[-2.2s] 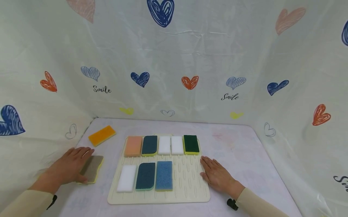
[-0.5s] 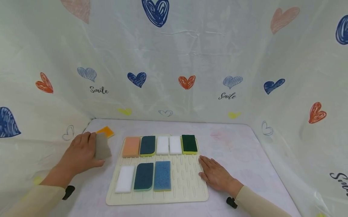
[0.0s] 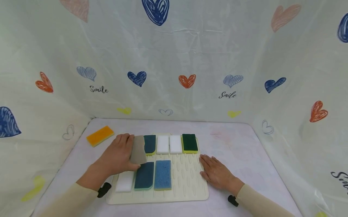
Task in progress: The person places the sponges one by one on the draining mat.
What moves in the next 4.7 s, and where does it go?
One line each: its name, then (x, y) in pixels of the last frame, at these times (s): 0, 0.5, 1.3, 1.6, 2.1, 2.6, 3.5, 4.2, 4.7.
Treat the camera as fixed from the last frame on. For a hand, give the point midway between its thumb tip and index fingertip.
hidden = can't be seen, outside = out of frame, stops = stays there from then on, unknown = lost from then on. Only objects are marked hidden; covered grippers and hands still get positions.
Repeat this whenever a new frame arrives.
gray-brown wavy sponge: (137, 150) (175, 164) (182, 173) stops
orange and yellow sponge: (101, 136) (101, 136) (101, 136) (101, 136) (101, 136) (101, 136) (101, 136) (101, 136) (107, 132)
left hand: (133, 153) (172, 166) (179, 175) (178, 175) (177, 175) (177, 175) (167, 155) (101, 134) (98, 135)

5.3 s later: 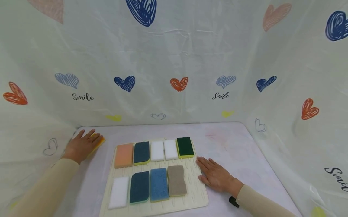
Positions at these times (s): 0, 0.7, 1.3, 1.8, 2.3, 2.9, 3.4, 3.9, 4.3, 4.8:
orange and yellow sponge: (96, 143) (95, 145) (95, 144) (97, 142) (100, 143) (107, 141) (118, 139) (142, 144) (178, 159) (201, 177)
left hand: (89, 145) (90, 146) (90, 146) (94, 142) (96, 142) (102, 138) (113, 137) (137, 140) (174, 155) (199, 174)

